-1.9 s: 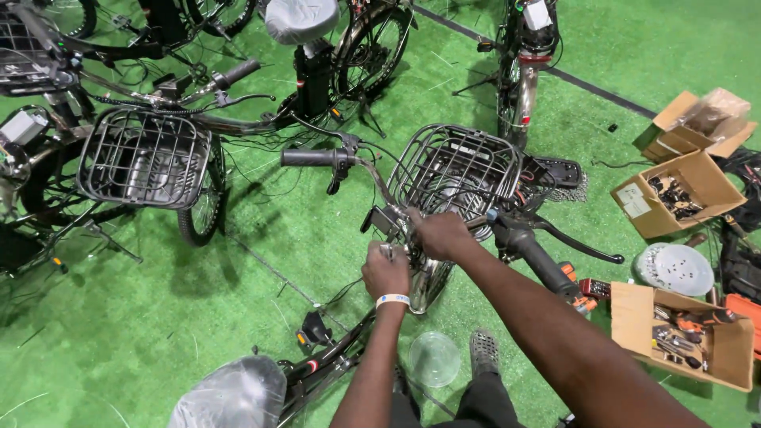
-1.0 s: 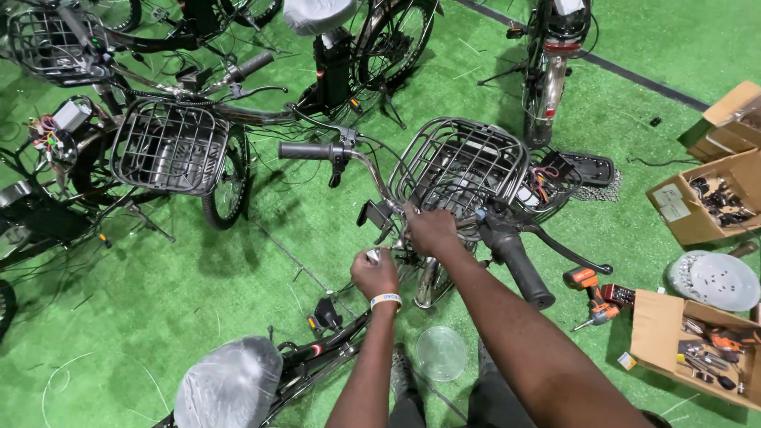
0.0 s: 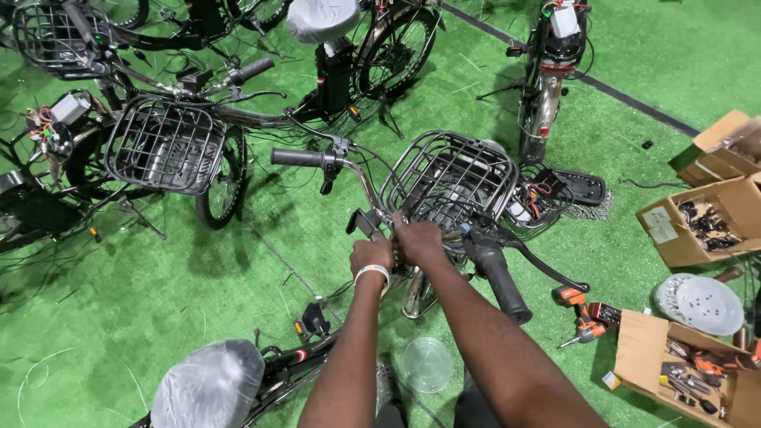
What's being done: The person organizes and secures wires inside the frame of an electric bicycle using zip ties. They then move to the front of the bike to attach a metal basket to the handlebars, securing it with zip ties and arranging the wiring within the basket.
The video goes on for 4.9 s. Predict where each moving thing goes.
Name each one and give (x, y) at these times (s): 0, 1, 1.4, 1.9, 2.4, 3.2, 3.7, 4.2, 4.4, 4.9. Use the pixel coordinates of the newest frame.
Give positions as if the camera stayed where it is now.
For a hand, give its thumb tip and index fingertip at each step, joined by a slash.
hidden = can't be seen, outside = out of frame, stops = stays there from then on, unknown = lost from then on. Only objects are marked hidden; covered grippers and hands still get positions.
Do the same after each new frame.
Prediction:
black electric bicycle with front basket: (396, 244) (395, 243) (395, 244) (396, 247) (397, 249) (397, 260) (394, 260) (392, 252) (393, 252) (396, 244)
silver folding hex key tool: hidden hidden hidden (375, 254) (379, 251) (386, 246) (380, 241) stops
left hand: (378, 235)/(371, 250) (386, 232)/(378, 252) (395, 247)/(376, 256) (387, 245)/(380, 262) (399, 246)/(376, 256) (394, 254)/(371, 247) (376, 255)/(371, 238) (372, 245)/(369, 230) (373, 246)/(370, 230) (378, 241)/(370, 234)

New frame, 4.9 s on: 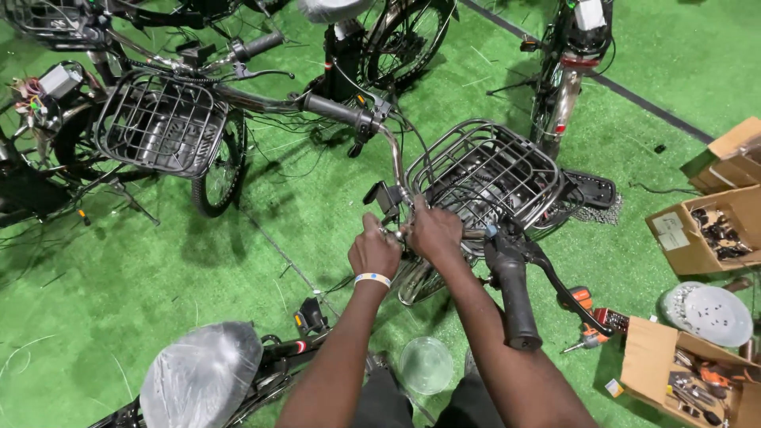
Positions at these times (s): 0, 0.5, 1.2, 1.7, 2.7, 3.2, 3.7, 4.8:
silver folding hex key tool: (385, 232) (377, 235) (387, 227) (384, 223) (348, 210) (397, 340) (476, 373) (622, 239)
left hand: (388, 237)/(380, 229) (399, 237)/(383, 242) (374, 238)/(370, 230) (371, 235)/(370, 222) (359, 216)/(353, 213) (395, 325)/(403, 310) (471, 361)/(466, 340) (608, 236)/(600, 233)
right hand: (408, 234)/(420, 210) (408, 231)/(420, 205) (403, 224)/(416, 203) (403, 224)/(416, 204) (388, 326)/(401, 309) (389, 342)/(405, 311) (478, 361)/(471, 349) (621, 236)/(615, 233)

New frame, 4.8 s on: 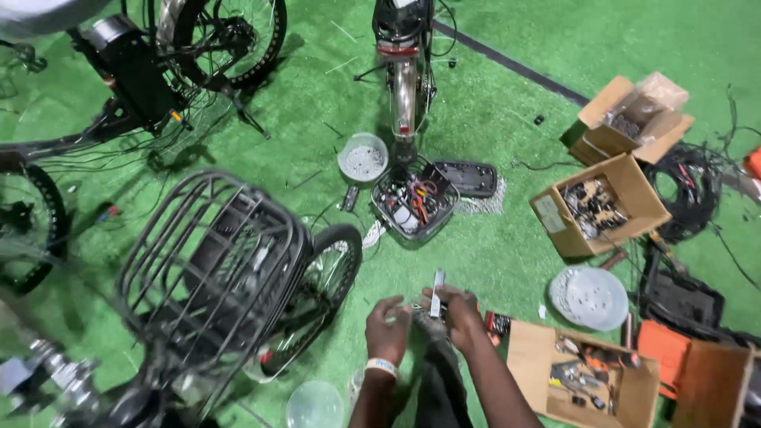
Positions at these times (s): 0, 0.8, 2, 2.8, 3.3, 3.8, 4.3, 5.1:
silver folding hex key tool: (438, 294) (402, 382) (402, 382) (402, 382) (402, 382) (402, 382) (402, 382) hidden
black wire basket of tools and parts: (414, 202) (412, 195) (381, 322) (395, 409) outside outside outside outside
left hand: (407, 307)/(403, 299) (402, 213)/(396, 216) (368, 352)/(366, 358) outside outside outside outside outside
right hand: (436, 292)/(431, 286) (431, 189)/(440, 182) (405, 291)/(409, 288) (386, 370)/(402, 358) (360, 403)/(371, 388) outside outside outside

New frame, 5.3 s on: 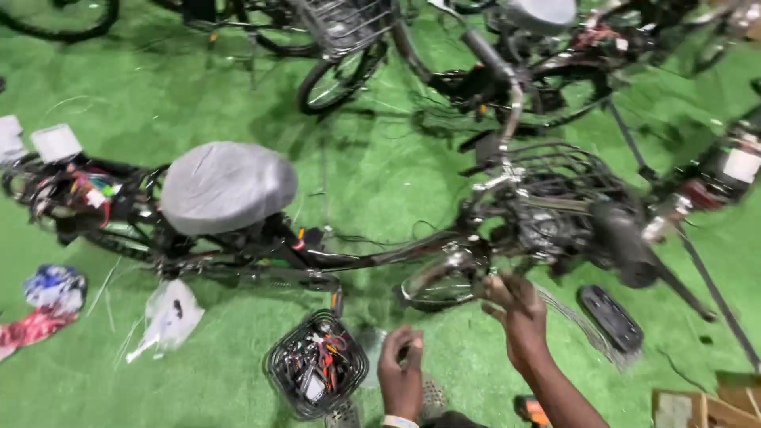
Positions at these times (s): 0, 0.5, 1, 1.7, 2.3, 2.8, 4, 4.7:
black electric bicycle with front basket: (464, 232) (464, 232) (473, 216) (466, 213) (471, 196) stops
bundle of black cables: hidden (487, 227) (487, 227) (487, 227) (480, 227) (456, 232) (461, 216) (458, 215)
left hand: (420, 338)/(412, 329) (490, 277)/(485, 250) (491, 234)/(479, 221) (478, 208)/(465, 206) (483, 209)/(490, 206) (464, 213)/(478, 210) (505, 176)/(507, 179) (493, 183)/(493, 181)
right hand: (492, 286)/(499, 272) (645, 287)/(712, 249) (696, 192)/(692, 174) (699, 199)/(712, 193) (507, 216)/(517, 215) (507, 199)/(506, 205) (527, 183)/(521, 185) (529, 188)/(536, 186)

